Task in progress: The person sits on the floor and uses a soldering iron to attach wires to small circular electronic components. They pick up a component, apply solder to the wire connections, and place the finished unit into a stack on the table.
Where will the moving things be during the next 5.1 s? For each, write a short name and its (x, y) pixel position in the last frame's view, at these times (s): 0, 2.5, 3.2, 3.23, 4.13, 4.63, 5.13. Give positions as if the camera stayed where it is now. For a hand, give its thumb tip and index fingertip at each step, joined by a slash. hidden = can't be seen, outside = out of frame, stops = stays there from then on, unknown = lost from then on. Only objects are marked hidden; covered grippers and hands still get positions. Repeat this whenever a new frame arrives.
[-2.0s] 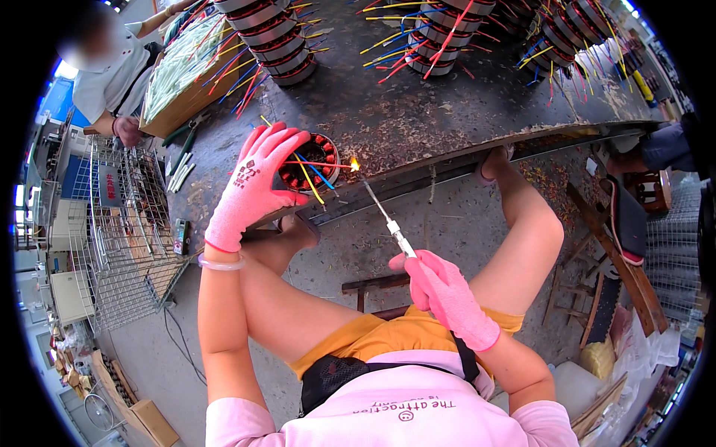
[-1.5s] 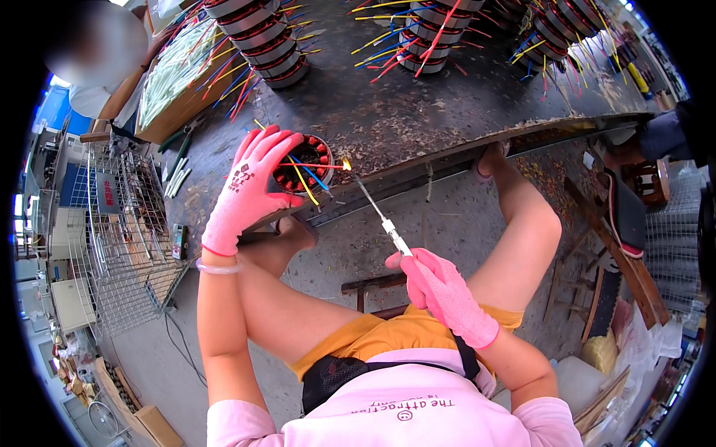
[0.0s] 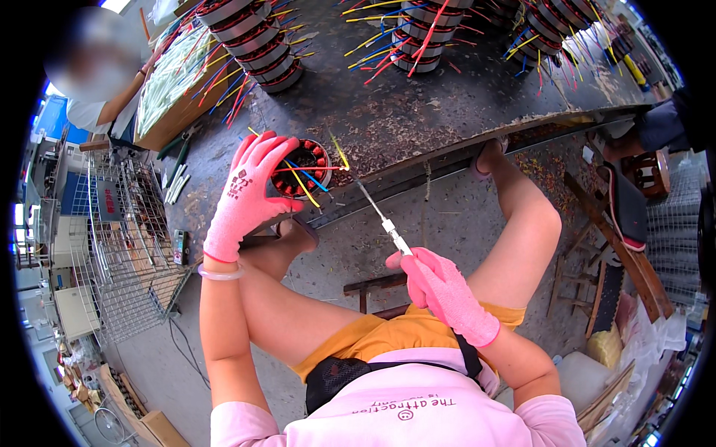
slim gas soldering torch: (394, 234) (390, 232) (460, 214) (462, 215) (498, 202) (499, 202) (509, 208)
round stator with colored wires: (301, 169) hidden (256, 127) (235, 114) outside outside outside
right hand: (407, 259)/(391, 267) (403, 257)/(388, 264) (462, 247)/(439, 252) (467, 244)/(444, 249) (510, 226)/(482, 230) (510, 230)/(483, 231) (520, 235)/(493, 237)

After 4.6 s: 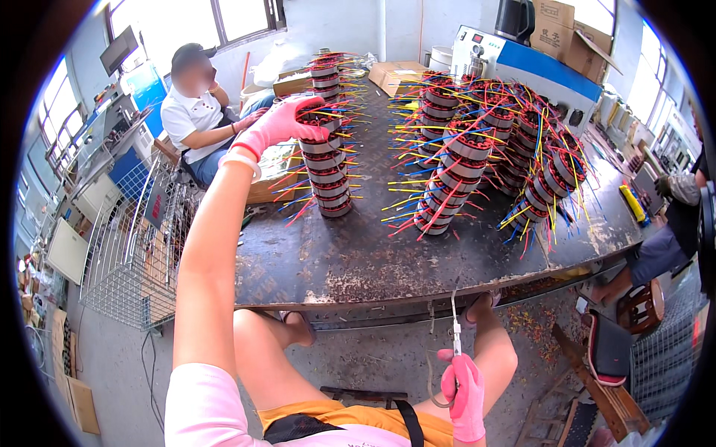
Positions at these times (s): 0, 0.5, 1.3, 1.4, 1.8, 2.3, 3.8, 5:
slim gas soldering torch: (456, 337) (463, 343) (478, 335) (483, 334) (497, 329) (493, 329) (503, 323) (527, 327)
round stator with colored wires: (318, 120) (314, 121) (314, 120) (314, 119) (320, 114) (319, 113) (334, 99) hidden
stack of wired stators: (328, 172) (328, 172) (324, 164) (325, 164) (326, 158) (325, 156) (329, 149) (334, 179)
left hand: (321, 136)/(322, 99) (321, 209)/(302, 191) (343, 202)/(305, 181) (343, 202)/(306, 179) (340, 203)/(310, 175) (354, 191)/(307, 182) (341, 194)/(311, 170) (353, 298)/(352, 287)
right hand: (459, 358)/(441, 357) (466, 362)/(447, 362) (481, 353)/(461, 353) (485, 352)/(466, 352) (496, 348)/(481, 346) (495, 348)/(480, 345) (502, 348)/(490, 344) (521, 350)/(507, 342)

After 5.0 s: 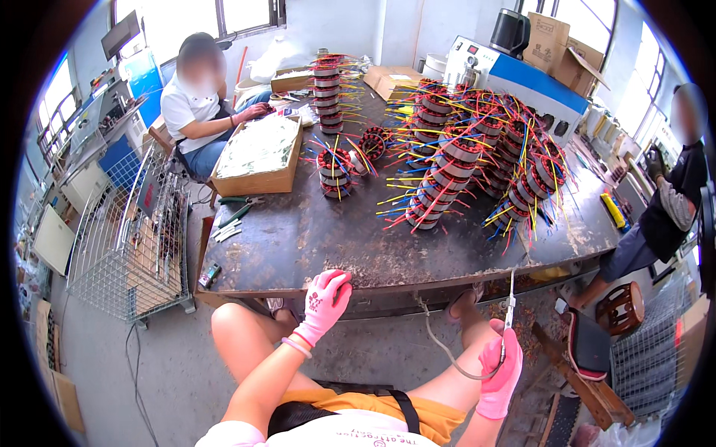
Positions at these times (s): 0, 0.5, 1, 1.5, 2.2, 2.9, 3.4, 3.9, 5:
slim gas soldering torch: (510, 312) (508, 310) (509, 305) (513, 302) (516, 301) (528, 306) (533, 311) (533, 318) (541, 312)
stack of wired stators: (335, 174) (335, 174) (327, 173) (333, 176) (329, 183) stops
round stator with colored wires: (358, 163) (358, 163) (358, 163) (358, 163) (358, 163) (346, 175) (379, 200) (341, 248) (321, 164)
left hand: (347, 287)/(347, 276) (341, 275)/(336, 262) (350, 193)/(304, 185) (326, 198)/(333, 204) (314, 199)/(317, 207) (379, 191)/(364, 174) (383, 213)/(377, 195) (330, 252)/(324, 234) (327, 177)/(325, 143)
right hand: (505, 332)/(492, 326) (499, 336)/(493, 332) (498, 331)/(494, 327) (501, 325)/(495, 328) (512, 322)/(500, 316) (530, 325)/(516, 319) (530, 329)/(514, 322) (532, 335)/(515, 326) (540, 328)/(526, 319)

